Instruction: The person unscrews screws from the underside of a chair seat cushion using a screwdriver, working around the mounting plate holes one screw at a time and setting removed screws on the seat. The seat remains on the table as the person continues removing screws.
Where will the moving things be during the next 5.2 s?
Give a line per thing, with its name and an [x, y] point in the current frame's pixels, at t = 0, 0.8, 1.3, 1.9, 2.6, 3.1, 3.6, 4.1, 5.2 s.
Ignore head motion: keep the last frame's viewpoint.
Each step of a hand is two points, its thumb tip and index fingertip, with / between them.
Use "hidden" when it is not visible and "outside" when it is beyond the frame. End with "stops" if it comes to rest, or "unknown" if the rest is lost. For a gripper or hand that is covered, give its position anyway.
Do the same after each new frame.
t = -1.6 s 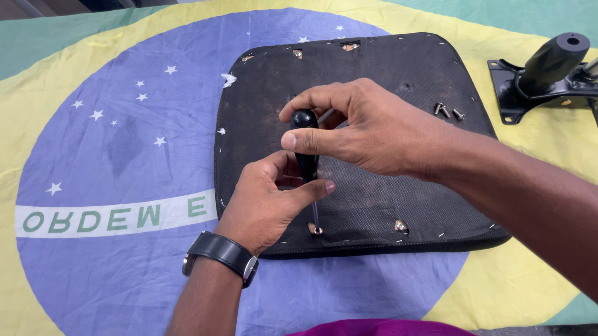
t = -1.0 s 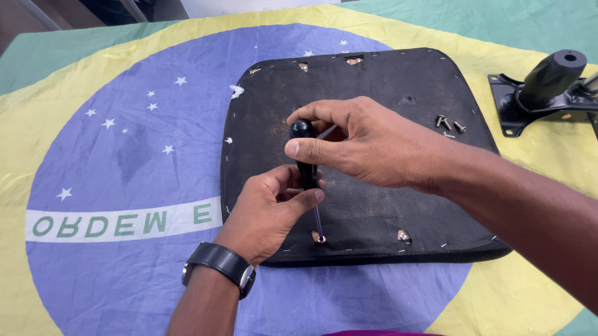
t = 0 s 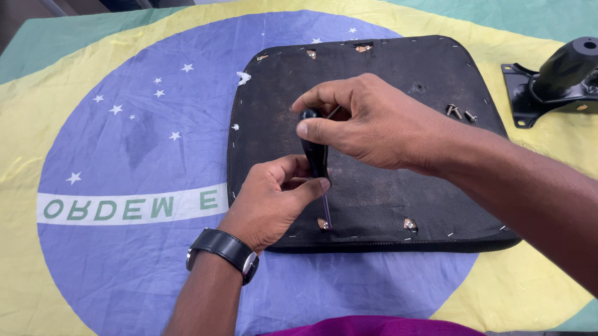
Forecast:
left hand: [325, 184]/[325, 175] [326, 179]/[322, 168] [326, 179]/[325, 172] [326, 180]/[325, 172] [328, 232]/[323, 213] [330, 230]/[324, 223] [332, 227]/[325, 224] [332, 229]/[327, 220] [335, 231]/[316, 229]
right hand: [303, 133]/[303, 114] [312, 121]/[303, 104] [310, 126]/[297, 108] [311, 124]/[299, 107] [309, 129]/[297, 112] [312, 122]/[303, 108] [305, 123]/[296, 109] [302, 128]/[298, 112] [290, 165]/[342, 149]

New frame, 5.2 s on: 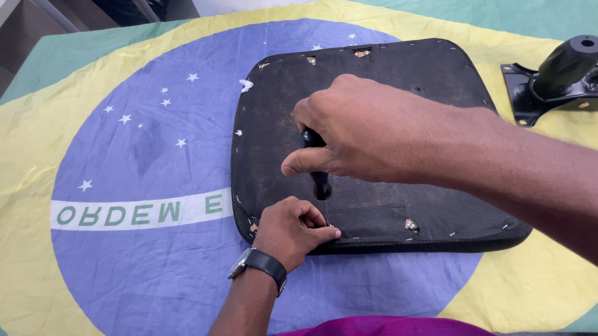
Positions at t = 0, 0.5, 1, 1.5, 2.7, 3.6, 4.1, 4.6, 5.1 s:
black-handled screwdriver: [320, 175] [328, 170] [329, 175] [338, 170] [339, 172] [342, 174] [336, 180] [333, 176] [323, 185]
right hand: [289, 170]/[340, 153] [340, 164]/[323, 151] [316, 157]/[369, 167] [322, 157]/[349, 153] [353, 166]/[347, 153] [330, 165]/[341, 154] [333, 172]/[392, 178] [335, 169]/[344, 153] [323, 177]/[336, 153]

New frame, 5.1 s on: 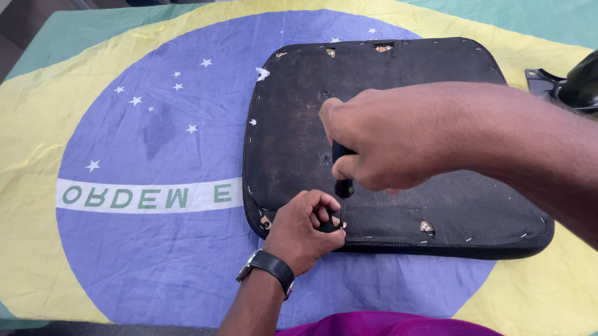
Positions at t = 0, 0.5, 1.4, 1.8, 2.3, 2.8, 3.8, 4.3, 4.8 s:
black-handled screwdriver: [344, 175] [352, 176] [353, 180] [358, 179] [351, 181] [356, 185] [346, 181] [361, 187] [353, 178]
left hand: [342, 234]/[337, 217] [352, 234]/[337, 229] [344, 238]/[336, 222] [347, 230]/[336, 227] [344, 232]/[337, 221] [354, 230]/[338, 226] [352, 236]/[339, 221] [354, 228]/[343, 225] [349, 228]/[342, 221]
right hand: [346, 167]/[359, 144] [340, 154]/[399, 182] [350, 163]/[411, 186] [357, 172]/[383, 156] [368, 177]/[384, 172] [354, 160]/[406, 187] [352, 163]/[393, 186] [355, 165]/[401, 176] [363, 171]/[378, 162]

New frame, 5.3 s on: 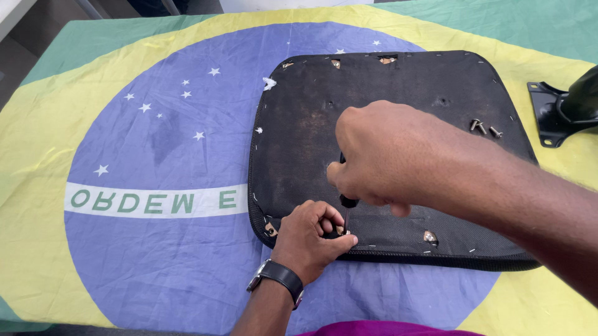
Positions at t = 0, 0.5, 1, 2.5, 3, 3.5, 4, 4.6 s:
black-handled screwdriver: [349, 194] [357, 187] [350, 186] [342, 196] [359, 179] [339, 186] [345, 181] [348, 182]
right hand: [350, 175]/[384, 205] [352, 170]/[369, 163] [358, 177]/[391, 176] [339, 196]/[341, 178] [331, 144]/[390, 165] [342, 179]/[341, 163] [340, 158]/[363, 150] [335, 151]/[369, 152]

